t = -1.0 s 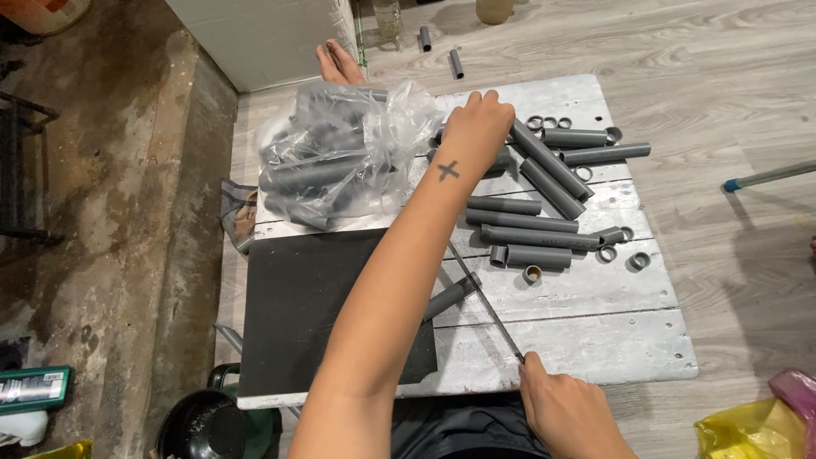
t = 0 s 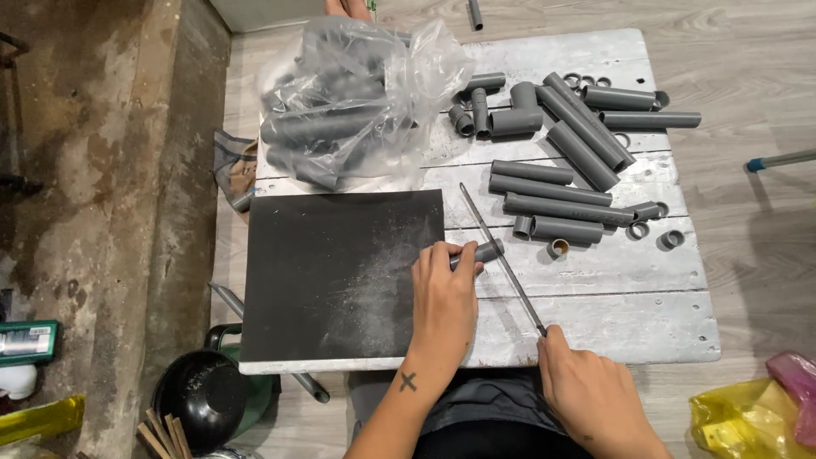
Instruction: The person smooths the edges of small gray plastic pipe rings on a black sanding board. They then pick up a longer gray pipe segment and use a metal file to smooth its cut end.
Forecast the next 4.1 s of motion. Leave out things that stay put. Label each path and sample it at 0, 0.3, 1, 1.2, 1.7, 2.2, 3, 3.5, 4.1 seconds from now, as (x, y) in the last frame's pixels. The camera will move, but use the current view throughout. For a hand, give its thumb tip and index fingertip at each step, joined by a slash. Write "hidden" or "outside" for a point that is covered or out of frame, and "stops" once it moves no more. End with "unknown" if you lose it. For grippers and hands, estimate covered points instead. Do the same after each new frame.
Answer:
long thin metal file: (502, 260) (502, 256) (520, 286) (494, 244) (503, 259) (507, 266) (477, 217) (474, 209) (474, 209)
right hand: (543, 351)/(560, 350) (540, 353)/(555, 353) (563, 387)/(577, 377) (530, 334)/(547, 336) (549, 359)/(562, 354) (553, 362)/(569, 360) (522, 306)/(533, 303) (515, 298)/(524, 301) (512, 295)/(523, 298)

